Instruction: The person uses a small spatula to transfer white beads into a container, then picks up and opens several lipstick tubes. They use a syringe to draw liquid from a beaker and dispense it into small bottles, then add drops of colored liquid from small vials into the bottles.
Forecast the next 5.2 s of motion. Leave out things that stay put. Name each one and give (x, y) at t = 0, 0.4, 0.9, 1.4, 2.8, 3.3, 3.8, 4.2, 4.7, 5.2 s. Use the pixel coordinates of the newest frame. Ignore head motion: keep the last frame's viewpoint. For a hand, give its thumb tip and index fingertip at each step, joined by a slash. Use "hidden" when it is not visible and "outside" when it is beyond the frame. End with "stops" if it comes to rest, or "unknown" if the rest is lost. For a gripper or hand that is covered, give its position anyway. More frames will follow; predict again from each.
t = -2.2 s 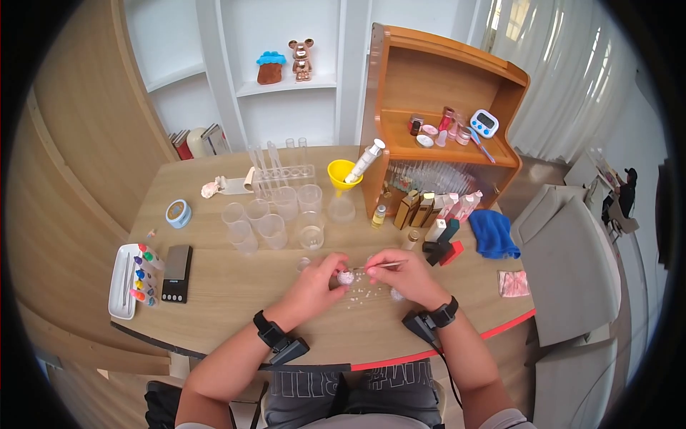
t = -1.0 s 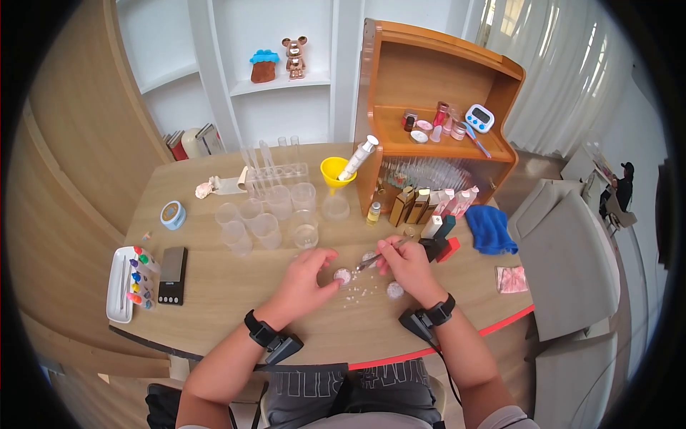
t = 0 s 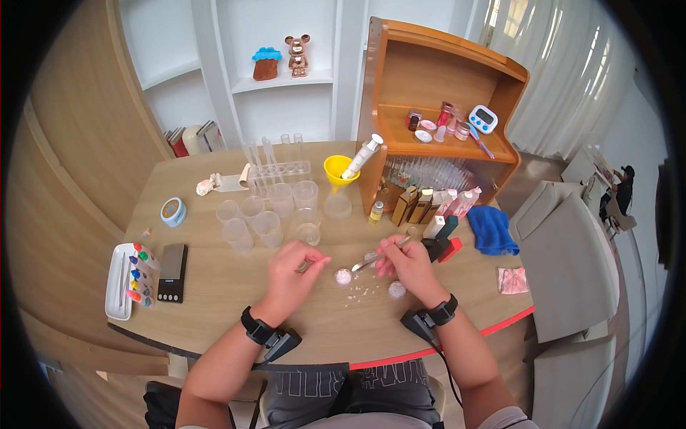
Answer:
left hand: (327, 259)/(318, 259) (330, 261)/(316, 262) (320, 257)/(311, 269) (322, 259)/(306, 272) (325, 261)/(309, 273) stops

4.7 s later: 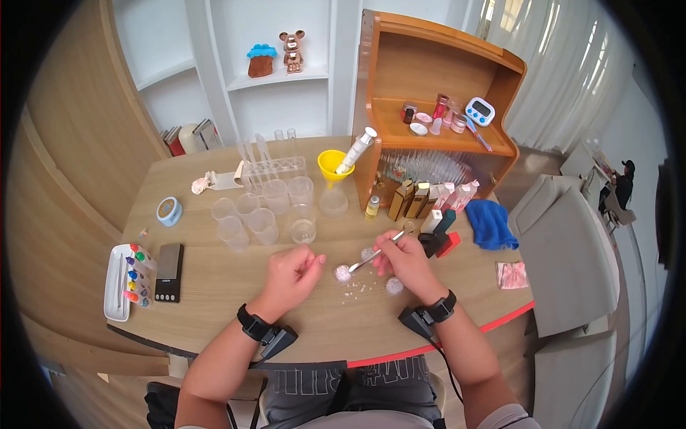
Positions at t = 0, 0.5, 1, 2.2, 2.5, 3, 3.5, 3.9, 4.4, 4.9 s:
left hand: (321, 259)/(306, 270) (321, 257)/(307, 270) (321, 258)/(305, 269) (321, 256)/(307, 269) (321, 258)/(305, 269) (320, 257)/(306, 269) (321, 259)/(306, 270) (321, 258)/(306, 269) (325, 266)/(314, 267) (339, 287)/(350, 257)

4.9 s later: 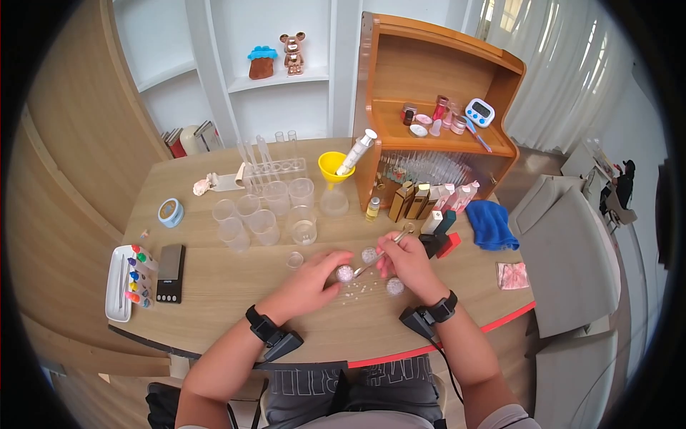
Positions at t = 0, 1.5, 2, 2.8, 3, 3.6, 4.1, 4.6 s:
small metal spatula: (379, 255) (375, 261) (375, 254) (375, 258) (375, 254) (379, 254) (368, 269) (377, 251)
left hand: (340, 288)/(351, 257) (329, 263)/(325, 260) (330, 261)/(319, 262) (328, 261)/(317, 264) stops
right hand: (380, 240)/(377, 251) (376, 246)/(374, 255) (376, 243)/(371, 254) (374, 244)/(372, 255) (376, 241)/(371, 254) (378, 240)/(374, 251) (362, 259)/(363, 270) (380, 235)/(375, 248)

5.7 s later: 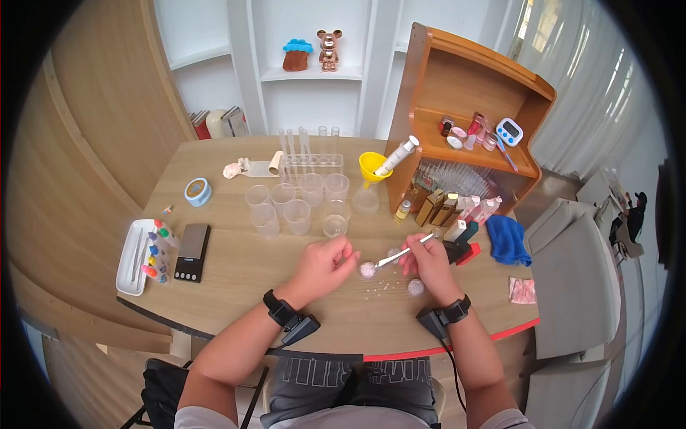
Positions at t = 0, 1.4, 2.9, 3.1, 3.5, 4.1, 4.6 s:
small metal spatula: (404, 251) (404, 254) (408, 250) (408, 250) (398, 265) (399, 262) (405, 255)
right hand: (410, 236)/(403, 249) (406, 240)/(400, 253) (412, 234)/(404, 250) (413, 233)/(406, 249) (398, 250)/(394, 265) (399, 248)/(395, 261) (408, 239)/(404, 253)

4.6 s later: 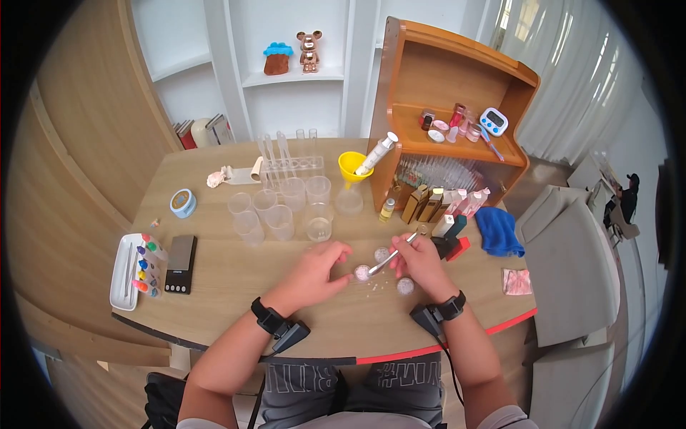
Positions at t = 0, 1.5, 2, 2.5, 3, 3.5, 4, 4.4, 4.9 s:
left hand: (348, 278)/(347, 255) (359, 286)/(364, 258) (350, 277)/(356, 251) (356, 287)/(359, 253) stops

